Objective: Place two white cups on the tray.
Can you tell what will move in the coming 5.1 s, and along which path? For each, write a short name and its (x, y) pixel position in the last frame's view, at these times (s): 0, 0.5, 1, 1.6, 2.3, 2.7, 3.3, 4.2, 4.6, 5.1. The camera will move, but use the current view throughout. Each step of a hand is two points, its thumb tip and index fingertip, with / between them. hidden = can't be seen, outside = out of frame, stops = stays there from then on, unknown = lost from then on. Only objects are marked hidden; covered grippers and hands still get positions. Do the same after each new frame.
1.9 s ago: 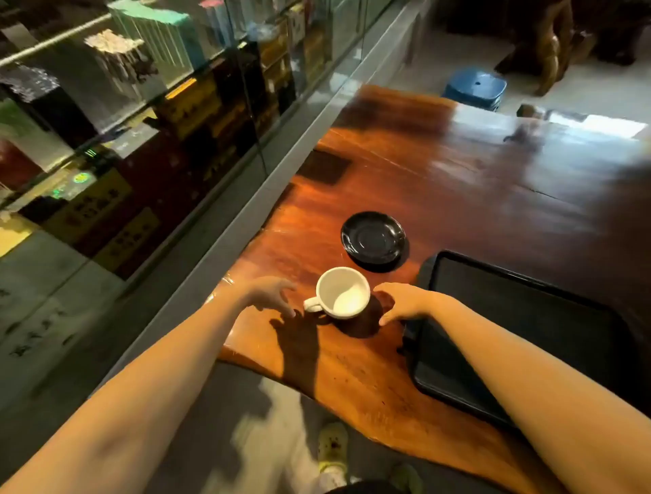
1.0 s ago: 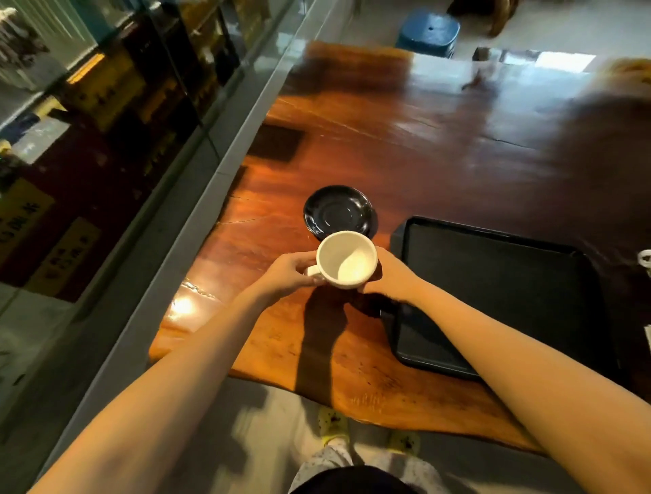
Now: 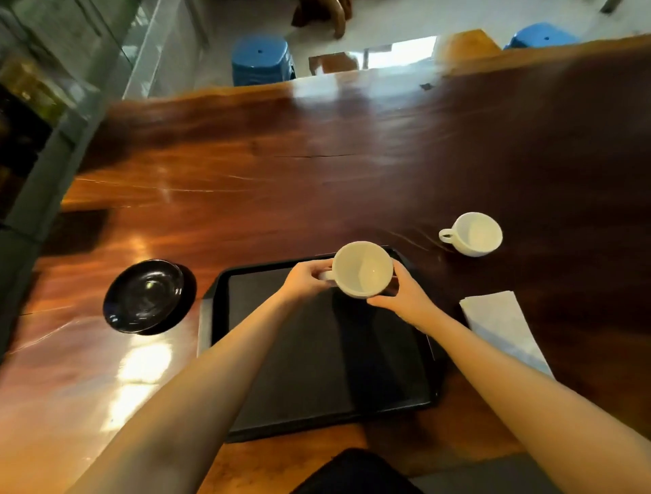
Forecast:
white cup: (475, 234) (475, 234) (475, 234) (475, 234) (475, 234) (475, 234) (465, 235) (434, 201) (320, 236) (268, 282)
left hand: (342, 284)/(344, 263) (349, 280)/(353, 260) (321, 286)/(323, 264) (361, 301)/(351, 301) (460, 258)/(446, 264) (450, 247)/(435, 249) (449, 241)/(449, 227) (428, 224)/(419, 196) (308, 264)/(300, 235) (249, 302)/(249, 278)
right hand: (367, 302)/(378, 258) (377, 296)/(386, 256) (382, 302)/(394, 268) (447, 317)/(449, 301) (534, 275)/(529, 258) (514, 257)/(507, 241) (486, 253)/(469, 222) (455, 224)/(440, 179) (338, 263)/(328, 216) (277, 309)/(273, 264)

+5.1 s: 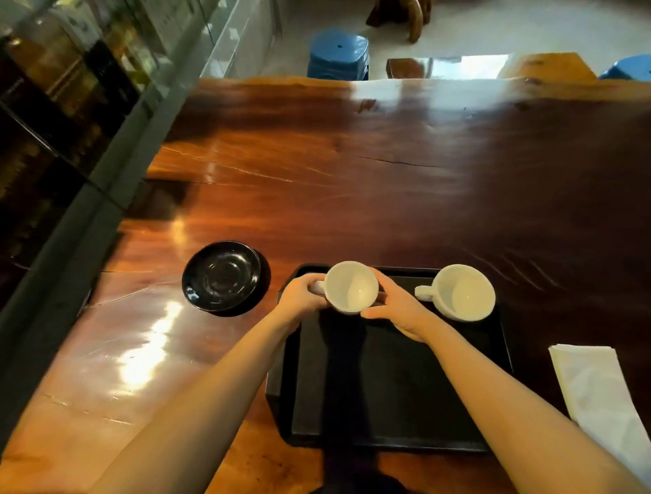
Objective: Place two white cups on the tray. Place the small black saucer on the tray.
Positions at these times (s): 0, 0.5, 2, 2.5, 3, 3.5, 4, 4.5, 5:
small black saucer: (221, 276) (221, 276) (227, 275) (234, 268) (298, 250) (432, 339) (450, 384) (454, 386) (460, 386)
left hand: (331, 305)/(331, 280) (335, 308)/(330, 284) (191, 292)/(194, 290) (198, 291)/(200, 274) (256, 270)/(258, 244) (399, 349)/(407, 321) (416, 382)/(420, 355) (421, 373)/(404, 345) (583, 421)/(555, 383)
right hand: (359, 318)/(358, 270) (361, 319)/(361, 271) (253, 261)/(244, 246) (269, 255)/(256, 240) (344, 252)/(325, 220) (494, 358)/(476, 314) (506, 402)/(494, 361) (498, 397)/(498, 361) (637, 428)/(641, 407)

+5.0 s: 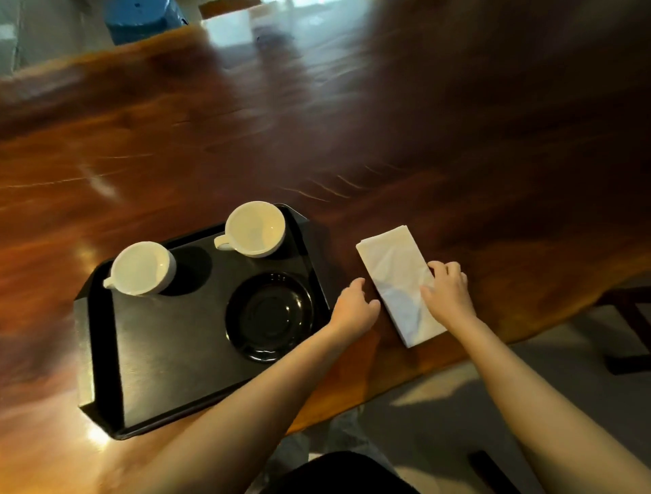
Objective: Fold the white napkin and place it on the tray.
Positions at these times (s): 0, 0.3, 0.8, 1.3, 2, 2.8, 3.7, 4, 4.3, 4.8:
white napkin: (403, 284) (404, 289) (413, 281) (418, 270) (409, 265) (417, 257) (400, 285) (404, 284) (404, 286) (403, 295)
left hand: (375, 299)/(361, 276) (384, 277)/(365, 267) (391, 262)/(384, 254) (389, 276)/(388, 255) (401, 313)/(381, 282) (403, 284)/(398, 252) (361, 307)/(366, 298) (371, 295)/(363, 275) (373, 289)/(364, 272) (372, 286)/(363, 272)
right hand: (428, 284)/(433, 265) (425, 278)/(435, 270) (422, 265)/(418, 261) (434, 249)/(437, 246) (408, 238)/(403, 213) (418, 233)/(415, 229) (397, 309)/(392, 292) (389, 320)/(388, 299) (393, 326)/(387, 307) (420, 298)/(430, 289)

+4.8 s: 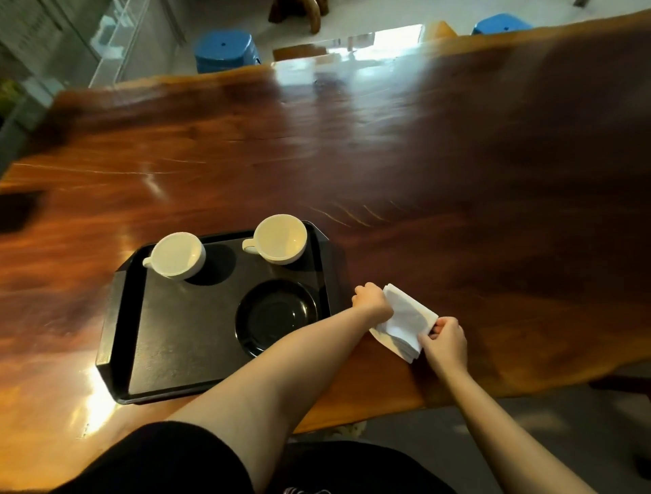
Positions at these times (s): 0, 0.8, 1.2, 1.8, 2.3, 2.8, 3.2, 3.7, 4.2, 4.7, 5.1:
white napkin: (405, 322) (401, 232) (323, 202) (203, 232) (145, 287) (166, 334) (140, 319) (151, 324) (171, 326) stops
left hand: (378, 311)/(372, 297) (393, 238)/(388, 220) (319, 225)/(319, 197) (170, 207)/(177, 216) (110, 265)/(120, 273) (146, 312)/(155, 318) (124, 300)/(126, 316) (124, 301)/(132, 297) (146, 316)/(157, 310) (153, 347)/(151, 318) (150, 321)/(138, 293)
right hand: (424, 332)/(435, 325) (416, 251)/(409, 248) (347, 208)/(344, 212) (216, 178)/(220, 203) (170, 237)/(171, 265) (197, 295)/(194, 318) (164, 303)/(177, 302) (170, 293)/(158, 301) (195, 307)/(209, 302) (186, 356)/(200, 317) (178, 345)/(196, 307)

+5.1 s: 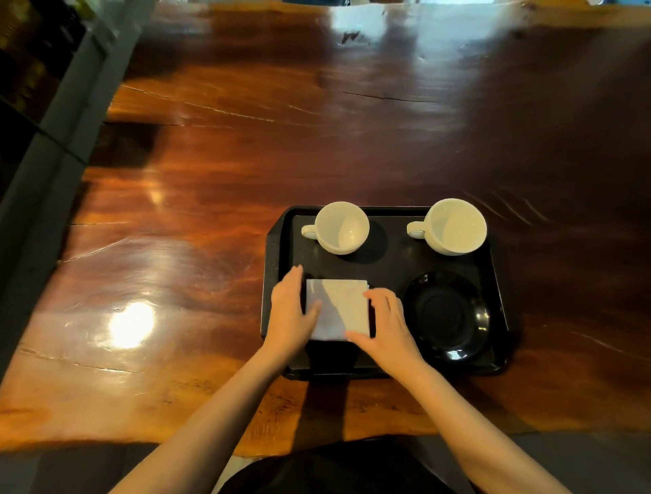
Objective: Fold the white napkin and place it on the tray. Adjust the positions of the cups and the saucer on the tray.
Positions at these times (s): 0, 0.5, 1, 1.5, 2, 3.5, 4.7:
left hand: (318, 297)/(298, 263) (316, 242)/(306, 219) (380, 276)/(378, 251) (415, 258)/(407, 225) (406, 307)/(401, 277) (329, 322)/(316, 292) (334, 238)/(329, 241)
right hand: (347, 328)/(362, 289) (346, 254)/(360, 216) (460, 255)/(487, 227) (444, 255)/(476, 230) (483, 293)/(482, 277) (365, 324)/(367, 285) (435, 253)/(467, 228)

